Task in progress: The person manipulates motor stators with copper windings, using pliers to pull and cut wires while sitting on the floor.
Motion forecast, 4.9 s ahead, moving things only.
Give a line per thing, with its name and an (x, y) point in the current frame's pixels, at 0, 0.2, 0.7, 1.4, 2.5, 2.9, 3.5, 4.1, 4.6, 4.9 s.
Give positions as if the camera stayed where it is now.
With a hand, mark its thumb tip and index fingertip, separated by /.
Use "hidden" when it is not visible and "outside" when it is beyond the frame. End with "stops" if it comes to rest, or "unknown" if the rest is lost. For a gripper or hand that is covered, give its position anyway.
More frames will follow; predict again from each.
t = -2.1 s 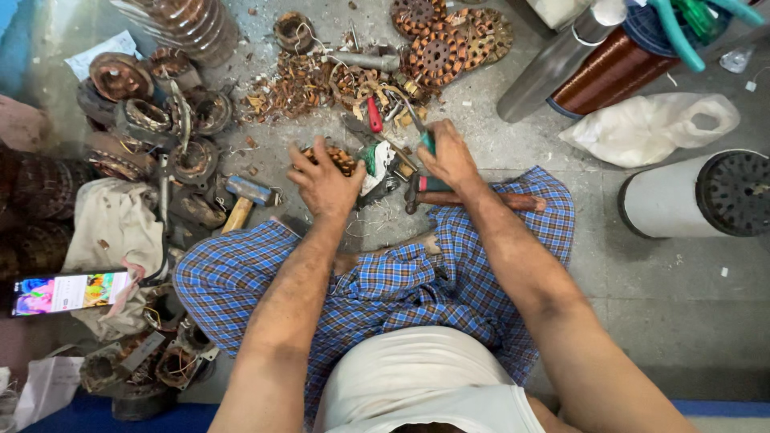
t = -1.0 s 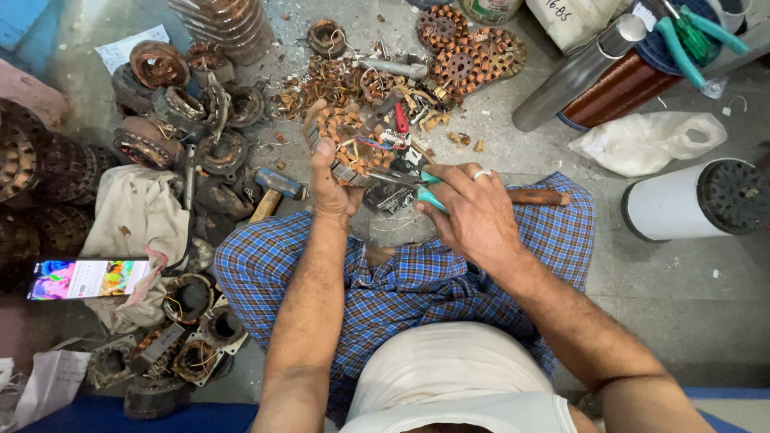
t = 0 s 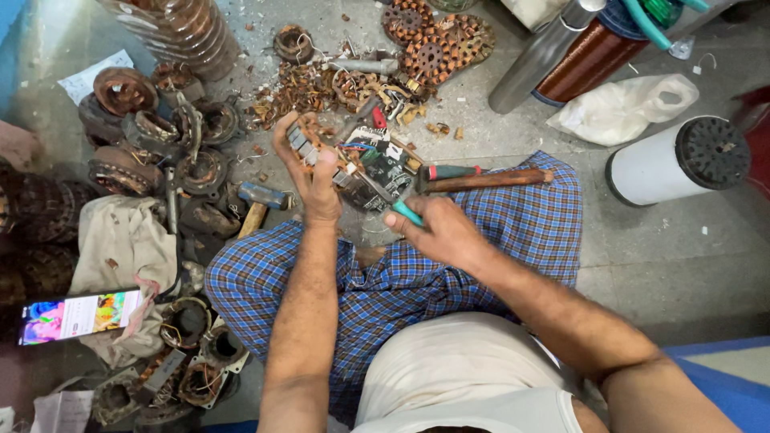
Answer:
copper-wound fan stator with shaft: (320, 153) (314, 152) (311, 153) (314, 154) (335, 158) (334, 156) (350, 162) (347, 156) (350, 162) (349, 163)
teal-handled pliers: (393, 202) (401, 194) (395, 188) (391, 197) (398, 188) (395, 197) (423, 212) (595, 192) (570, 162) (419, 191)
small copper coil piece: hidden hidden hidden hidden hidden hidden (409, 182) (583, 172) stops
left hand: (331, 153)/(291, 113) (321, 155)/(284, 120) (333, 155)/(276, 128) (331, 163)/(281, 123) (331, 159)/(317, 125) (337, 159)/(312, 125) (312, 150)/(357, 130) (322, 145)/(337, 121) (302, 145)/(327, 126) (320, 157)/(353, 138)
right hand: (389, 221)/(405, 224) (396, 216)/(416, 201) (389, 208)/(411, 190) (381, 213)/(405, 213) (396, 205)/(409, 218) (391, 214)/(414, 201) (451, 210)/(440, 251) (609, 198)/(610, 194) (564, 177)/(566, 173) (436, 215)/(435, 198)

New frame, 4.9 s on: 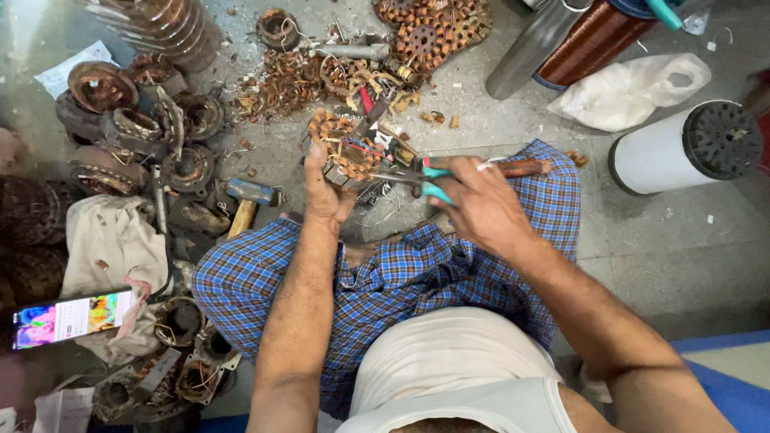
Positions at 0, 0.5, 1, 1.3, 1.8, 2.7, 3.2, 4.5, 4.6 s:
copper-wound fan stator with shaft: (345, 153) (344, 145) (339, 140) (335, 139) (332, 139) (337, 143) (341, 143) (336, 140) (335, 139)
teal-handled pliers: (417, 180) (409, 178) (412, 194) (413, 197) (404, 190) (395, 195) (482, 169) (401, 172) (400, 173)
small copper coil piece: hidden hidden hidden hidden hidden hidden (456, 151) (567, 148) (567, 148)
left hand: (316, 147)/(349, 127) (334, 147)/(324, 106) (353, 155)/(309, 103) (350, 153)/(305, 106) (355, 153)/(296, 108) (321, 157)/(323, 114) (300, 139)/(329, 111) (312, 138)/(342, 115) (314, 139)/(344, 116)
right hand: (436, 205)/(434, 188) (430, 203)/(438, 184) (412, 216)/(434, 206) (408, 220)/(424, 212) (404, 214)/(428, 207) (408, 184)/(415, 220) (480, 188)/(492, 171) (417, 199)/(420, 177) (416, 199)/(423, 178)

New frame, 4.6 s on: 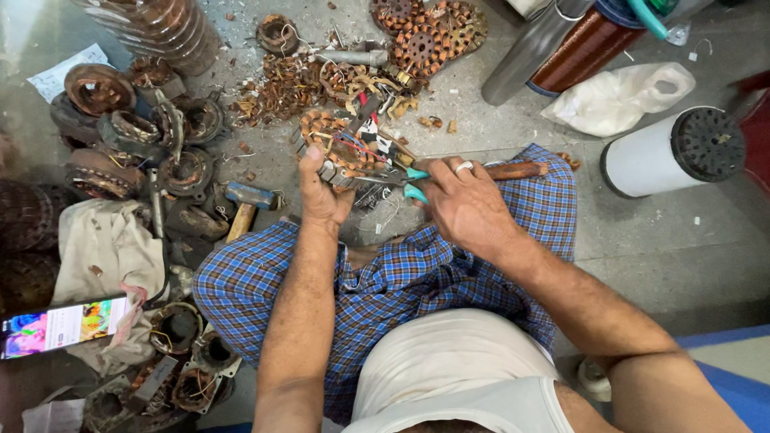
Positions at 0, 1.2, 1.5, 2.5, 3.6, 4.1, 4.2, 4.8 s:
teal-handled pliers: (402, 182) (397, 188) (405, 205) (491, 160) (419, 192) (404, 199) (404, 202) (398, 203)
left hand: (317, 148)/(345, 125) (342, 158)/(300, 114) (327, 166)/(341, 118) (286, 148)/(320, 123) (316, 143)/(341, 133) (338, 151)/(309, 122) (338, 152)/(308, 121) (332, 161)/(325, 122)
right hand: (418, 208)/(425, 187) (392, 209)/(412, 209) (416, 200)/(411, 232) (497, 179)/(483, 198) (429, 221)/(433, 198) (405, 224)/(424, 210) (397, 221)/(403, 233) (400, 196)/(408, 227)

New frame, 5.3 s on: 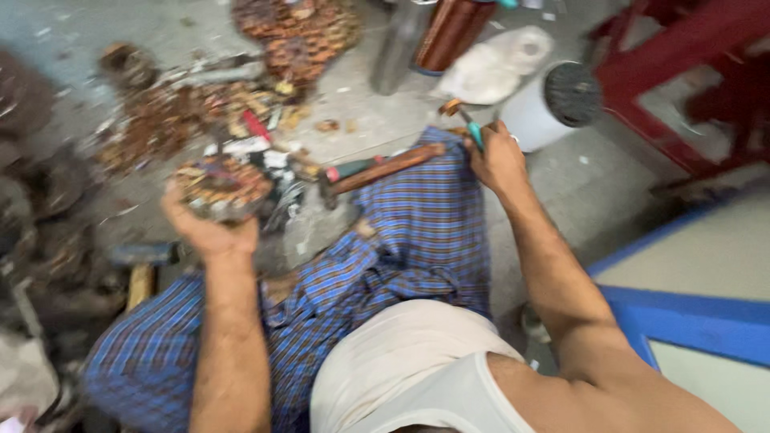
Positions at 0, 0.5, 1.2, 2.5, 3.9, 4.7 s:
copper-wound fan stator with shaft: (223, 189) (222, 187) (242, 181) (224, 181) (242, 182) (220, 179)
teal-handled pliers: (472, 125) (494, 134) (310, 196) (313, 203) (309, 219) (470, 119)
small copper coil piece: (451, 107) (457, 126) hidden hidden hidden hidden
left hand: (164, 181)/(200, 157) (160, 184)/(190, 156) (201, 174)/(231, 156) (213, 182)/(180, 160) (211, 188)/(202, 134) (186, 173)/(220, 158)
right hand: (464, 142)/(474, 136) (501, 156)/(505, 146) (329, 218)/(329, 196) (325, 228)/(333, 207) (333, 201)/(345, 236) (461, 131)/(458, 144)

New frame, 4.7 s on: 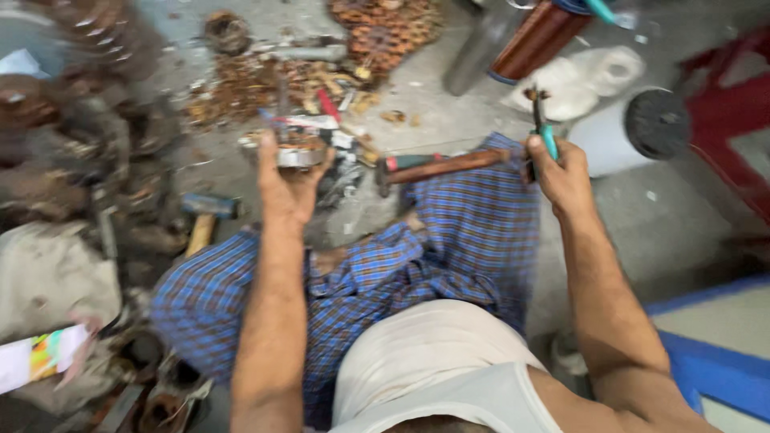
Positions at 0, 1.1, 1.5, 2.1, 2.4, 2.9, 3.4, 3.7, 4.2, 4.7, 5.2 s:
copper-wound fan stator with shaft: (289, 149) (307, 156) (298, 147) (287, 149) (288, 150) (291, 153) (290, 152) (296, 155) (304, 151) (292, 149) (310, 154)
teal-handled pliers: (543, 126) (386, 179) (365, 180) (364, 183) (359, 185) (526, 139) (567, 153) (475, 158) (363, 181) (365, 189) (357, 200)
small copper coil piece: (537, 93) (526, 144) (526, 144) (526, 144) (526, 144) hidden hidden hidden hidden hidden hidden
small copper coil piece: hidden hidden hidden (318, 157) (323, 161) (512, 106) (518, 135) hidden hidden hidden hidden
left hand: (261, 138)/(290, 129) (261, 142)/(306, 128) (283, 142)/(271, 118) (285, 150)/(246, 125) (287, 150)/(260, 120) (244, 149)/(268, 123) (242, 141)/(269, 123) (244, 145)/(272, 122) (276, 143)/(290, 123) (294, 153)/(254, 124) (285, 156)/(310, 128)
right hand: (531, 138)/(523, 151) (404, 204)/(401, 186) (378, 202)/(387, 186) (366, 211)/(377, 190) (356, 197)/(366, 213) (514, 153)/(513, 152) (568, 164)/(572, 161) (477, 183)/(475, 165) (379, 204)/(385, 184) (368, 214)/(381, 192) (378, 185)/(376, 223)

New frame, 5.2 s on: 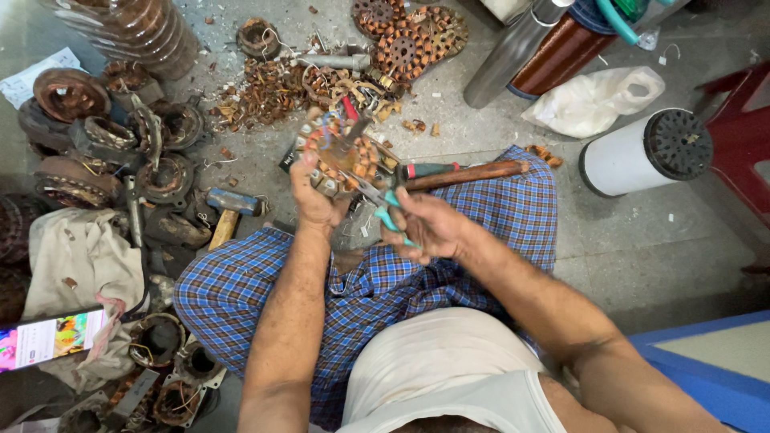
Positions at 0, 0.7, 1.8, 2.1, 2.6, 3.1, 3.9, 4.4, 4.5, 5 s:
teal-handled pliers: (380, 202) (389, 207) (580, 175) (531, 161) (397, 191) (391, 196) (566, 151) (589, 170) (579, 157) (397, 185)
small copper coil piece: hidden (362, 179) (549, 156) hidden hidden hidden hidden hidden hidden hidden
small copper coil piece: hidden hidden hidden hidden hidden (352, 169) (554, 120) (552, 158) hidden hidden
left hand: (314, 154)/(338, 128) (328, 154)/(348, 137) (296, 134)/(309, 119) (298, 137)/(307, 118) (323, 149)/(307, 118) (326, 153)/(291, 122) (289, 137)/(318, 124) (294, 143)/(320, 131) (291, 139)/(316, 126) (309, 145)/(331, 139)
right hand: (402, 189)/(397, 226) (404, 198)/(402, 236) (581, 198)/(584, 189) (522, 179)/(528, 166) (411, 214)/(416, 195) (391, 222)/(401, 206) (556, 165)/(560, 161) (595, 188)/(598, 184) (579, 182)/(583, 172) (420, 207)/(415, 185)

